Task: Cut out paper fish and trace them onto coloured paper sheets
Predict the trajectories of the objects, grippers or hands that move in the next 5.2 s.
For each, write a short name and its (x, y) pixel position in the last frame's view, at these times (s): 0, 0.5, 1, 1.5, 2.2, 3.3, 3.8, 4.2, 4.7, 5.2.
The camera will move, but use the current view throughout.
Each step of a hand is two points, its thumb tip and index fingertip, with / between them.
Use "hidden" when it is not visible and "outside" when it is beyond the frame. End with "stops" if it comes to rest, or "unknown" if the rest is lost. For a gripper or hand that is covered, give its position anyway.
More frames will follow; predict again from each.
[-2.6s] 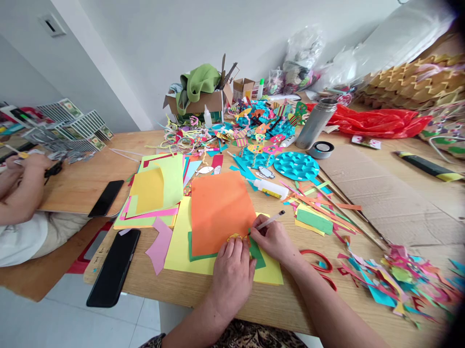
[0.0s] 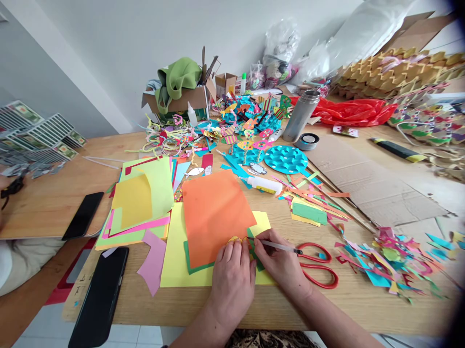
white pen with black tip: (276, 246) (277, 248) (276, 249) (276, 249) (276, 252) (276, 257) (276, 254) (275, 243) (276, 244) (277, 246)

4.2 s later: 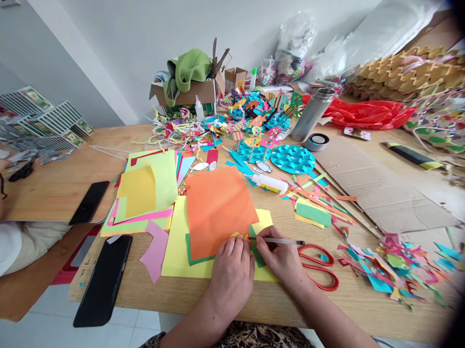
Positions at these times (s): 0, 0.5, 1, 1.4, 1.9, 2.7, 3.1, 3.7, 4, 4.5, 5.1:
white pen with black tip: (277, 241) (277, 242) (279, 244) (280, 245) (280, 245) (287, 246) (278, 230) (239, 219) stops
left hand: (250, 255)/(248, 240) (250, 256)/(249, 242) (249, 256)/(250, 242) (248, 257)/(249, 242) (248, 258)/(250, 242) (250, 258)/(250, 242) (253, 261)/(249, 241) (258, 264)/(250, 242) stops
right hand: (257, 238)/(259, 244) (258, 239)/(259, 246) (260, 240)/(261, 247) (260, 241)/(261, 248) (261, 241)/(262, 248) (263, 238)/(264, 243) (253, 231)/(255, 231) (229, 228)/(233, 233) stops

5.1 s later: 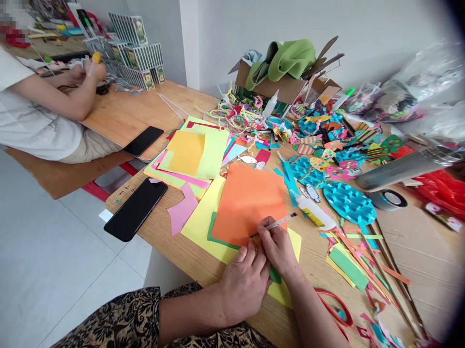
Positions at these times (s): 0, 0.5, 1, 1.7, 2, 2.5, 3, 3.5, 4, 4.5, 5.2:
left hand: (273, 278)/(268, 253) (274, 280)/(267, 253) (275, 280)/(267, 252) (273, 280)/(267, 255) (274, 280)/(266, 256) (274, 281)/(266, 257) (273, 281)/(265, 257) (274, 281)/(266, 259) (271, 282)/(264, 270) (271, 281)/(265, 270) (272, 281)/(266, 259)
right hand: (260, 226)/(261, 234) (259, 227)/(260, 235) (258, 227)/(260, 235) (256, 231)/(257, 238) stops

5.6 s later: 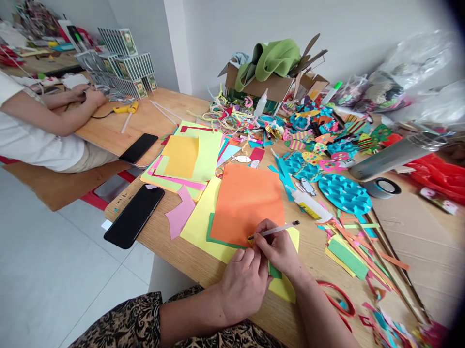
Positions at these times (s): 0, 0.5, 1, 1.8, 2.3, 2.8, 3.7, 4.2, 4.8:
white pen with black tip: (274, 230) (272, 230) (272, 231) (287, 229) (295, 243) (295, 242) (295, 262) (284, 259) (283, 258)
left hand: (272, 276)/(264, 260) (271, 276)/(264, 263) (271, 277)/(264, 265) (272, 276)/(266, 250) (270, 274)/(266, 250) (251, 243)/(256, 250) (251, 236)/(262, 245) stops
right hand: (254, 235)/(257, 237) (253, 234)/(256, 238) (253, 235)/(256, 239) (262, 228)/(264, 233) (271, 235)/(271, 240) (273, 235)/(274, 237) (269, 253)/(267, 251) (261, 251)/(258, 246) (261, 251)/(257, 246)

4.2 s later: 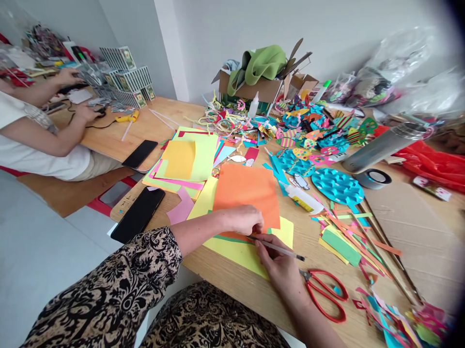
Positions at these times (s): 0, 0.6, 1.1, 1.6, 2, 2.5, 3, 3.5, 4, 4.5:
right hand: (256, 242)/(253, 238) (255, 242)/(252, 238) (255, 243)/(251, 239) (255, 245)/(252, 242) (256, 246)/(253, 243) (257, 246)/(254, 244) (258, 246)/(255, 245) stops

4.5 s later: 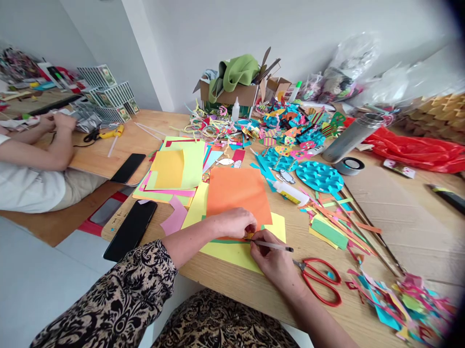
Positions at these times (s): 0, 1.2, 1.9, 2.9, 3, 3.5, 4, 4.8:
white pen with black tip: (270, 245) (271, 248) (275, 249) stops

